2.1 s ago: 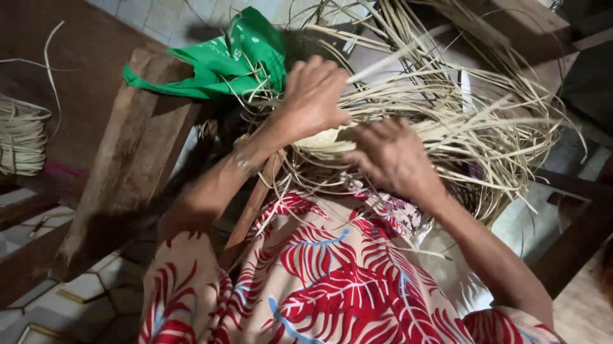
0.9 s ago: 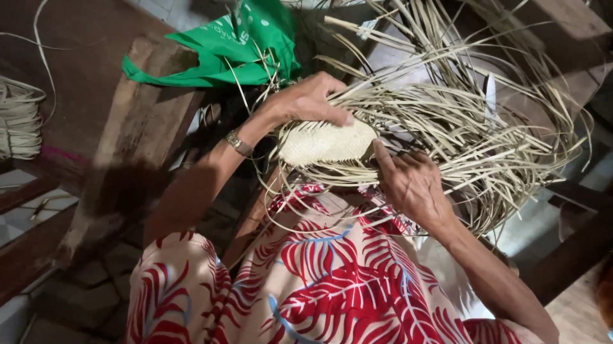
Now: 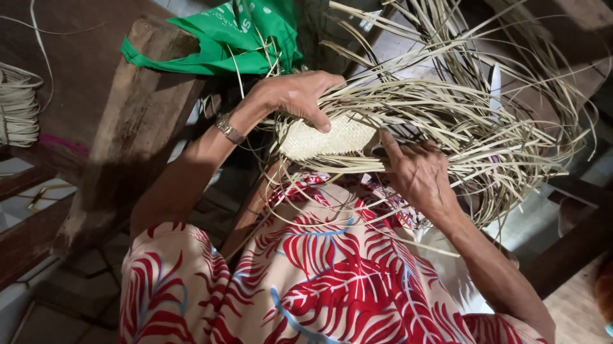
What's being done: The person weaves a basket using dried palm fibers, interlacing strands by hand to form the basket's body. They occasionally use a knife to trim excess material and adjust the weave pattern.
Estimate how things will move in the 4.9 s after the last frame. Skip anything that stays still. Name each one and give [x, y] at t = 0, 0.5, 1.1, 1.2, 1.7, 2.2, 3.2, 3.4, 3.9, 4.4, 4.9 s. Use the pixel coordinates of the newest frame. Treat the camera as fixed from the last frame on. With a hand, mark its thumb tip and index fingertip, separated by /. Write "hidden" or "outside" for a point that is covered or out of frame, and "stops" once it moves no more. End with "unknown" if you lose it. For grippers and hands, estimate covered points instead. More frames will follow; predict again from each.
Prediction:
partly woven palm fiber basket with long loose strands: [330, 137] [328, 125] [309, 111] [306, 110] [306, 118] [302, 128] [428, 190] [465, 196] [487, 192] [482, 186] [480, 182]
left hand: [326, 123]/[346, 95] [333, 111]/[341, 99] [291, 81]/[294, 74] [289, 83]/[293, 75] [294, 91]/[296, 84] [306, 102]/[307, 90] [458, 185]/[451, 172] [516, 199]/[512, 187] [525, 184]/[517, 177] [522, 175]/[519, 172] [524, 173]/[521, 170]
right hand: [393, 169]/[385, 131] [400, 151]/[381, 124] [368, 104]/[341, 88] [367, 103]/[341, 88] [373, 116]/[352, 100] [361, 140]/[354, 121] [489, 257]/[489, 227] [510, 266]/[522, 241] [520, 247]/[536, 234] [504, 232]/[524, 226] [505, 233]/[514, 225]

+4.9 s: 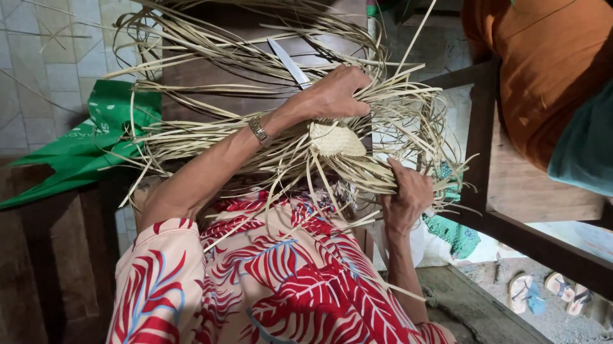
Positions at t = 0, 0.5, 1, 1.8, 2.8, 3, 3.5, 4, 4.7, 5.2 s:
partly woven palm fiber basket with long loose strands: [336, 140] [330, 144] [327, 145] [329, 146] [330, 148] [327, 150] [307, 142] [276, 132] [387, 45] [280, 108]
left hand: [359, 111]/[354, 110] [347, 115]/[342, 115] [345, 118]/[345, 118] [344, 118]/[336, 116] [348, 118]/[337, 117] [349, 113]/[346, 117] [209, 187]/[206, 114] [247, 213]/[290, 221] unknown
right hand: [394, 170]/[393, 159] [366, 195]/[362, 171] [338, 187]/[335, 145] [338, 186]/[334, 150] [365, 193]/[363, 164] [368, 190]/[362, 165] [355, 188]/[347, 182] [327, 192]/[328, 190] [532, 174]/[506, 163] [350, 136]/[346, 112]

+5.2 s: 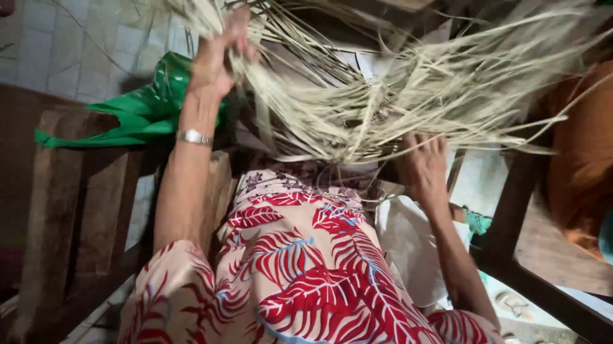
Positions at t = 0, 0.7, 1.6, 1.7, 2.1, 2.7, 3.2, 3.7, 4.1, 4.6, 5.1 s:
partly woven palm fiber basket with long loose strands: [362, 117] [366, 101] [368, 116] [365, 119] [376, 127] [372, 149] [354, 158] [346, 172] [343, 173] [333, 174] [333, 177]
left hand: [245, 22]/[242, 29] [218, 76]/[216, 87] [345, 127]/[331, 132] [340, 128]/[326, 133] [368, 111]/[368, 110] [355, 130]/[357, 134] [347, 148]/[347, 148] [343, 152]/[346, 153] [334, 158]/[335, 161] [322, 162]/[317, 168] [315, 161]/[326, 164]
right hand: [407, 158]/[410, 136] [375, 214]/[367, 192] [381, 145]/[393, 138] [384, 156]/[393, 151] [369, 176]/[372, 171] [378, 191]/[377, 177] [354, 182]/[356, 167] [361, 221]/[356, 207] [385, 165]/[393, 157] [403, 159]/[409, 150] [336, 157]/[337, 143]

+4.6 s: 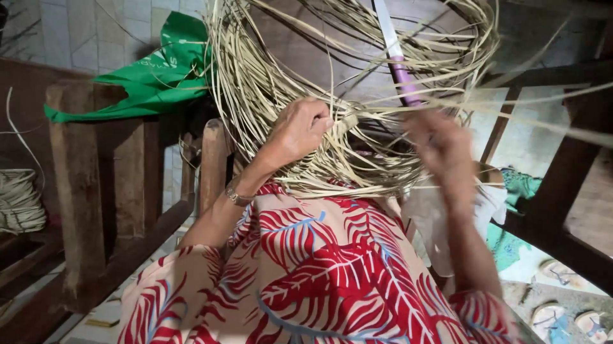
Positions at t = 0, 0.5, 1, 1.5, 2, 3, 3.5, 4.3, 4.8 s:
partly woven palm fiber basket with long loose strands: [337, 139] [335, 143] [335, 141] [339, 139] [343, 139] stops
left hand: [327, 126]/[322, 132] [317, 125]/[330, 127] [331, 128]/[333, 132] [332, 126]/[338, 130] [335, 127]/[340, 125] [346, 125]/[342, 126] [354, 132]/[352, 130] [350, 118]/[348, 124] [347, 120]/[338, 133]
right hand: [420, 117]/[427, 106] [336, 119]/[338, 102] [335, 145]/[339, 144] [345, 141]/[343, 145] [370, 121]/[370, 120] [351, 142]/[347, 144] [378, 121]/[375, 121] [402, 145]/[406, 142] [482, 167]/[480, 157]

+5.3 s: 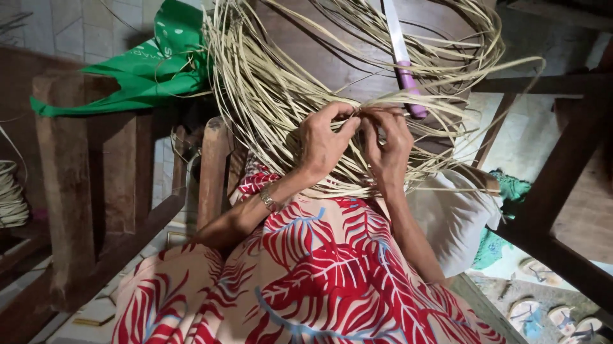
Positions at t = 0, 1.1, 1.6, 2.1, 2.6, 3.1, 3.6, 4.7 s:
partly woven palm fiber basket with long loose strands: [351, 141] [360, 145] [355, 136] [354, 146] [350, 147] [359, 148] [363, 150] [369, 151]
left hand: [357, 122]/[357, 115] [363, 120]/[356, 130] [382, 158]/[383, 169] [347, 131]/[350, 130] [347, 124]/[349, 129] [352, 131]/[353, 137] [360, 138]/[365, 140] [372, 138]/[370, 139]
right hand: [363, 120]/[363, 110] [470, 187]/[470, 190] [520, 161]/[495, 150] [370, 131]/[368, 124] [361, 142]/[362, 141] [385, 152]/[378, 158] [397, 130]/[389, 128] [389, 138]/[386, 137]

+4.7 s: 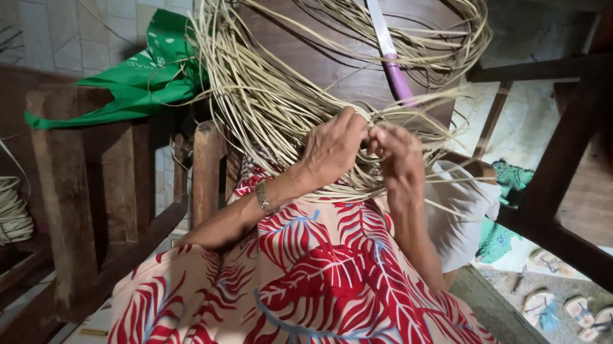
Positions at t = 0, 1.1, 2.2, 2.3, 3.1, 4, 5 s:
partly woven palm fiber basket with long loose strands: [358, 145] [356, 145] [357, 144] [357, 145] [358, 142] [352, 144] [347, 137]
left hand: [360, 131]/[359, 133] [356, 122]/[353, 130] [363, 127]/[360, 133] [363, 126]/[359, 133] [354, 120]/[346, 127] [344, 120]/[349, 124] [364, 97]/[366, 99]
right hand: [377, 131]/[374, 130] [609, 173]/[603, 165] [463, 169]/[493, 186] [503, 179]/[522, 192] [485, 167]/[502, 145] [357, 131]/[361, 128] [361, 130]/[372, 117]

